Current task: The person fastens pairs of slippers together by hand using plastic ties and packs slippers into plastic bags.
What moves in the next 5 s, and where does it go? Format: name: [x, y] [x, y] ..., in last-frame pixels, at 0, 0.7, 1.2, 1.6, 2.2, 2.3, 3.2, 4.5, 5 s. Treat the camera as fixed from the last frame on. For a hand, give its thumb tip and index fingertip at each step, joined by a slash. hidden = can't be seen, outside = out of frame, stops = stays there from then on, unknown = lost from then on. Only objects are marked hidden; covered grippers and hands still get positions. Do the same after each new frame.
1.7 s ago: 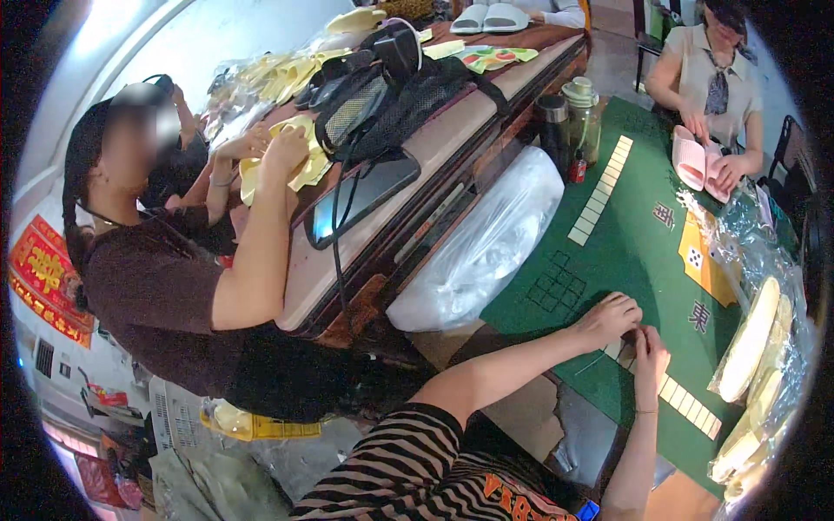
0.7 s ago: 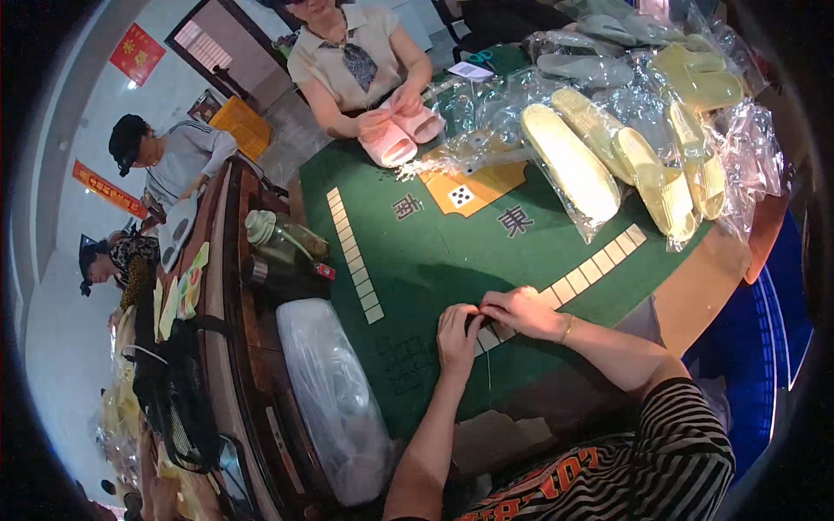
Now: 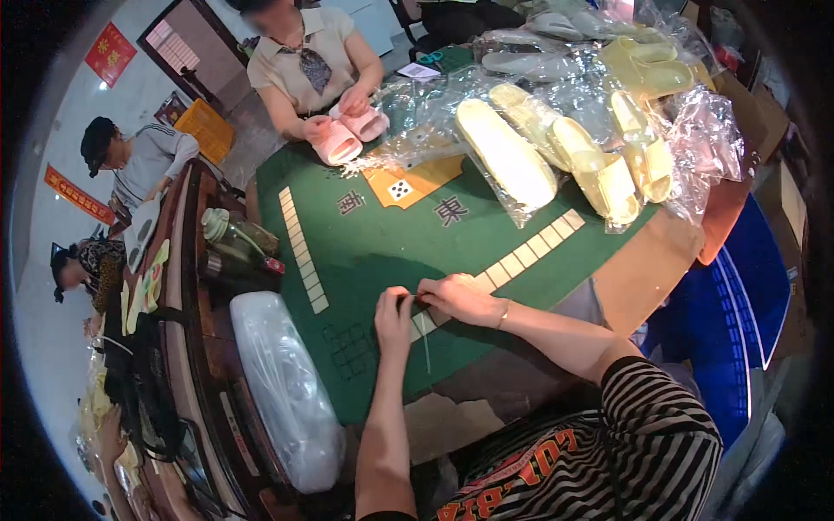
yellow slipper: [506, 154] [506, 159] [501, 111] [535, 95] [516, 115] [530, 112] [507, 103] [527, 121] [437, 321]
yellow slipper: [528, 120] [535, 120] [535, 105] [547, 44] [542, 91] [557, 89] [539, 67] [543, 73] [483, 202]
clear plastic bag: [512, 151] [515, 152] [510, 92] [535, 67] [520, 95] [534, 92] [522, 76] [545, 85] [494, 125]
thin plastic tie: [425, 339] [424, 342] [427, 339] [425, 339] [418, 348] [426, 342] hidden hidden [430, 237]
left hand: [407, 296]/[403, 294] [403, 297]/[400, 294] [407, 294]/[403, 291] [405, 298]/[402, 296] [397, 306]/[394, 304] [403, 302]/[400, 300] [473, 179]/[472, 177] [480, 129]/[478, 132] [367, 344]/[365, 336]
right hand: [424, 298]/[427, 295] [536, 214]/[533, 207] [510, 136]/[505, 132] [568, 28]/[566, 26] [525, 64]/[524, 67] [532, 65]/[532, 67] [554, 102]/[552, 102] [594, 78]/[592, 73] [605, 76]/[606, 71]

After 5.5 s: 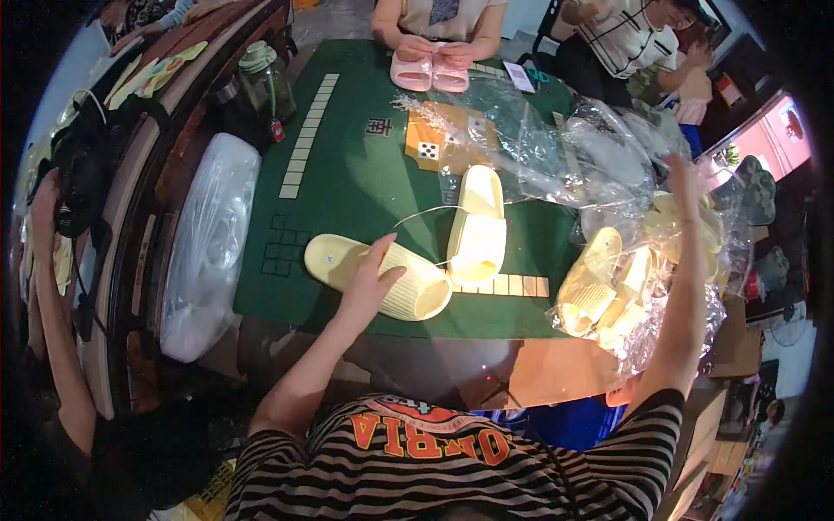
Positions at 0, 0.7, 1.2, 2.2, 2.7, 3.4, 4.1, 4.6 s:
yellow slipper: [380, 276] [357, 383] [336, 388] [338, 387] [356, 368] [347, 368] stops
yellow slipper: [477, 228] [385, 294] [353, 287] stops
thin plastic tie: [424, 212] [423, 269] [422, 315] [426, 329] [445, 323] hidden hidden hidden
left hand: [402, 269]/[391, 236] [413, 347]/[402, 294] [392, 343]/[372, 307] [381, 351]/[379, 342] [383, 344]/[386, 331] [326, 320]/[326, 315] [307, 317]/[312, 317] [474, 404]/[477, 401]
right hand: [668, 163]/[664, 158] [409, 289]/[406, 279] [450, 336]/[450, 340] [444, 349]/[444, 343] [454, 343]/[452, 337] [479, 338]/[478, 334] [515, 318]/[514, 312] [457, 371]/[448, 323]

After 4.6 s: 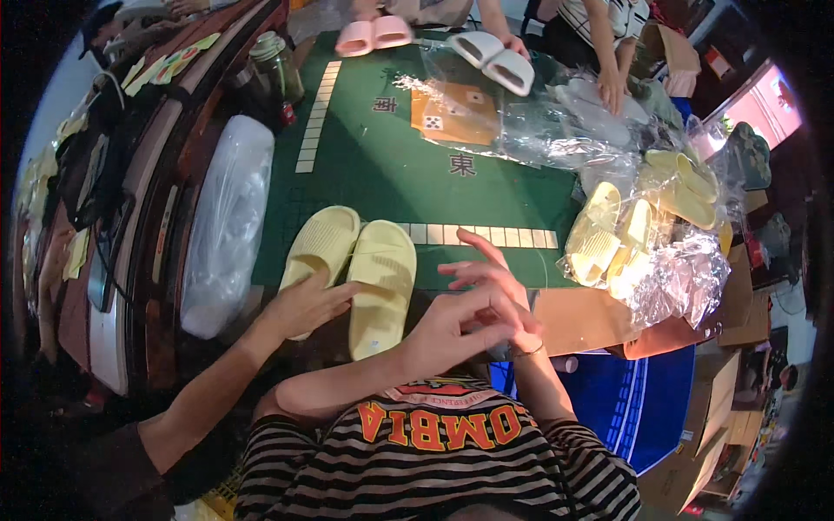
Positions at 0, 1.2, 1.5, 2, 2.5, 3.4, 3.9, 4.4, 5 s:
thin plastic tie: hidden hidden hidden hidden [538, 193] hidden hidden [387, 251] [484, 217]
left hand: [505, 332]/[507, 328] [385, 221]/[381, 206] [385, 224]/[380, 210] [385, 223]/[381, 207] [384, 222]/[379, 208] [386, 223]/[383, 207] [394, 219]/[387, 207] [392, 222]/[386, 206] [381, 221]/[377, 206]
right hand: [484, 302]/[472, 257] [577, 156]/[558, 144] [598, 136]/[588, 123] [566, 126]/[554, 118] [566, 135]/[544, 124] [520, 172]/[511, 163] [369, 222]/[354, 220] [372, 213]/[358, 203] [434, 205]/[429, 202]

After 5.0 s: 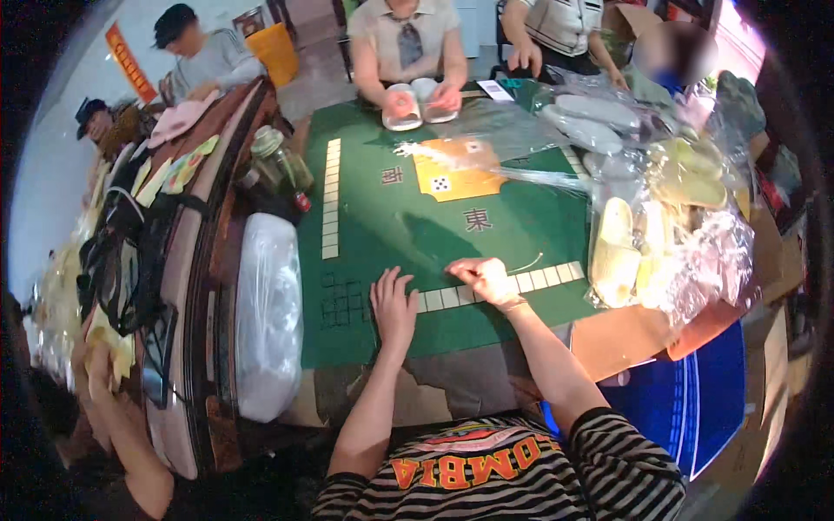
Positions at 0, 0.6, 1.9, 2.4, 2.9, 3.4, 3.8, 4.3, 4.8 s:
thin plastic tie: [511, 268] [485, 243] [476, 241] [462, 229] [455, 251] [462, 221] [458, 244] [449, 251] [446, 280]
left hand: [415, 291]/[408, 278] [422, 291]/[415, 278] [426, 288]/[418, 276] [419, 291]/[411, 278] [418, 291]/[411, 279] [418, 292]/[411, 279] [419, 291]/[413, 277] [419, 291]/[412, 278] [429, 296]/[428, 272]
right hand: [461, 267]/[457, 265] [493, 239]/[486, 239] [489, 241]/[482, 237] [489, 239]/[483, 233] [475, 246]/[469, 242] [492, 238]/[484, 236] [479, 245]/[473, 238] [469, 251]/[465, 247] [453, 281]/[452, 278]

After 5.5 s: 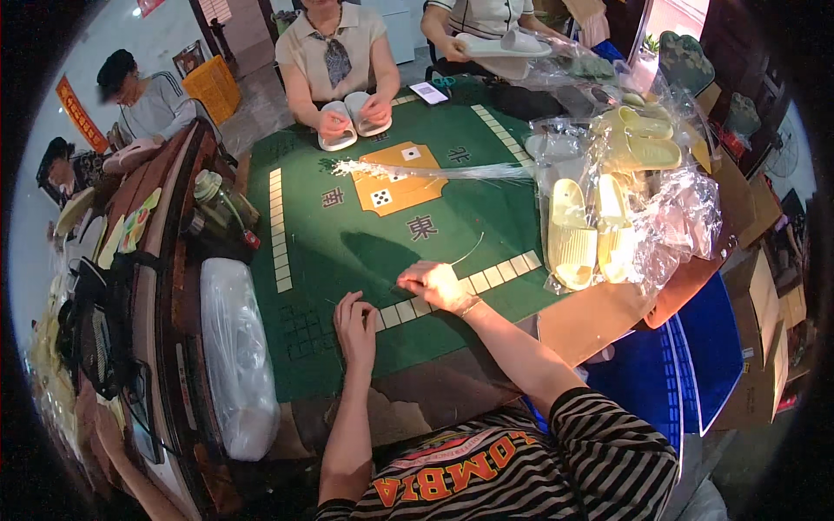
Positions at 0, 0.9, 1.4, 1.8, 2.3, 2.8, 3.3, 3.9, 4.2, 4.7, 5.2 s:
thin plastic tie: [450, 263] [488, 171] [491, 165] [482, 365] [468, 386] [500, 314] [456, 359] [464, 324] [459, 340] [470, 340] [477, 317]
white slipper: [502, 59] [441, 138] [436, 118] [397, 342] [430, 378] [450, 405] [424, 420] [414, 402] [414, 397] [418, 392] [375, 360]
white slipper: [515, 44] [468, 115] [471, 122] [402, 275] [415, 292] [388, 338] stops
left hand: [373, 313]/[369, 309] [376, 312]/[372, 309] [376, 316]/[373, 313] [323, 312]/[322, 304] [409, 331]/[406, 286] [383, 372]/[381, 353] [422, 350]/[449, 347] [405, 377]/[413, 372] [422, 375]/[423, 363] [412, 382]/[414, 379] [343, 410]/[342, 396]
right hand: [403, 287]/[404, 283] [472, 153]/[482, 145] [474, 135]/[478, 137] [467, 309]/[464, 298] [472, 340]/[474, 326] [489, 307]/[493, 305] [477, 368]/[468, 333] [494, 324]/[484, 319] [478, 346]/[469, 339] [486, 341]/[480, 336] [508, 315]/[506, 312]

